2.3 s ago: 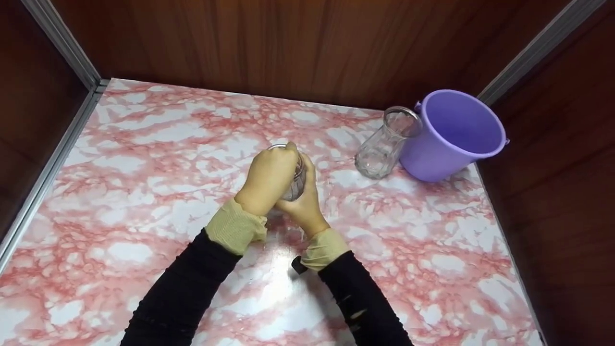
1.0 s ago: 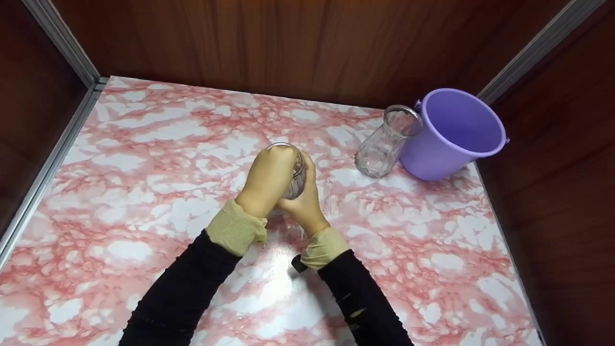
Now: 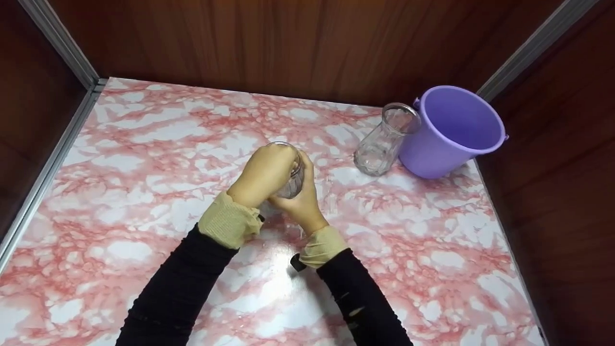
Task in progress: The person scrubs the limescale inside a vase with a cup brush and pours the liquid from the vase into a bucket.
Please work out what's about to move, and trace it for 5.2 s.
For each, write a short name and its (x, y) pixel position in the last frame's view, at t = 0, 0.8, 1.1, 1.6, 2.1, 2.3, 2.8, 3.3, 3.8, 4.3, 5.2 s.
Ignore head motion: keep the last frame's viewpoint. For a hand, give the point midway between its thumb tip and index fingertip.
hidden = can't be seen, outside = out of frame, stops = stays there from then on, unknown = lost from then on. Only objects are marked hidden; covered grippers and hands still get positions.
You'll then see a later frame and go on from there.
pink-handled sponge cup brush: hidden hidden hidden (292, 158) (291, 157) (288, 155) (278, 163) (272, 155) (289, 157) (280, 149) (242, 125)
left hand: (297, 162) (298, 160) (297, 151) (302, 153) (300, 150) (298, 145) (280, 125) (272, 120) (297, 137) (287, 131) (213, 97)

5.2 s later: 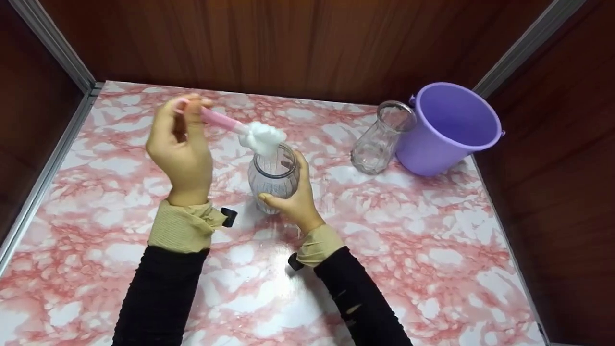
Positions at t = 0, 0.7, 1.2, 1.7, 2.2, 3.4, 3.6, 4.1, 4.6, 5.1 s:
pink-handled sponge cup brush: (234, 126) (198, 120) (191, 128) (188, 132) (193, 134) (211, 160) (212, 162) (211, 163) stops
left hand: (204, 98) (150, 98) (145, 108) (139, 125) (154, 144) (182, 165) (185, 164) (189, 168) (191, 172) (194, 176)

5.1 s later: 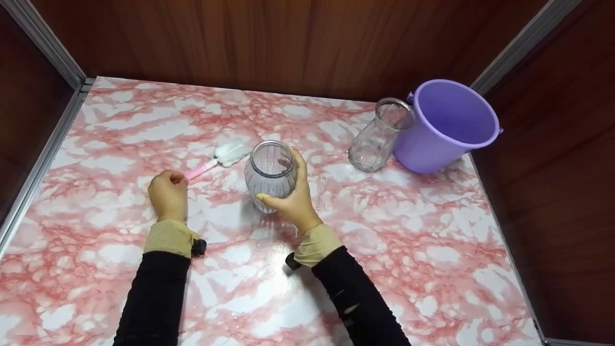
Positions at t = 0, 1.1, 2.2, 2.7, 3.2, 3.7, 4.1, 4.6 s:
ribbed gray glass vase: (271, 175) (271, 176) (271, 176) (270, 176) (271, 176) (270, 176) (272, 175) (287, 173)
left hand: (189, 175) (189, 175) (239, 169) (264, 184) (268, 183) (268, 181) (271, 180) (282, 178)
right hand: (279, 168) (279, 169) (279, 169) (279, 169) (280, 169) (281, 169) (282, 180) (294, 179)

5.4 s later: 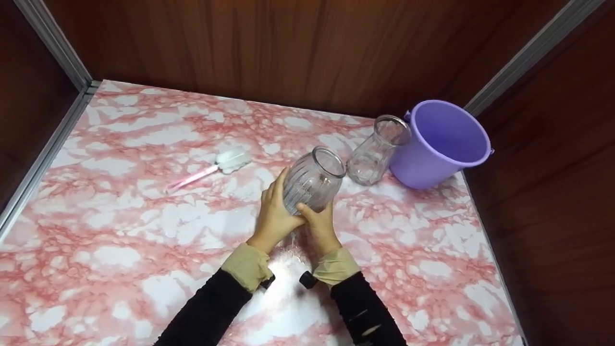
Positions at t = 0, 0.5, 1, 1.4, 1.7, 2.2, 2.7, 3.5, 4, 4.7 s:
ribbed gray glass vase: (312, 183) (325, 183) (348, 180) (365, 178) (374, 176) (389, 167) (406, 159) (420, 154) (423, 148) (429, 140)
left hand: (305, 189) (313, 195) (318, 191) (330, 193) (339, 192) (351, 187) (363, 179) (385, 169) (391, 158) (406, 142)
right hand: (311, 188) (327, 187) (358, 181) (375, 179) (383, 177) (394, 169) (403, 163) (422, 149) (431, 139) (440, 130)

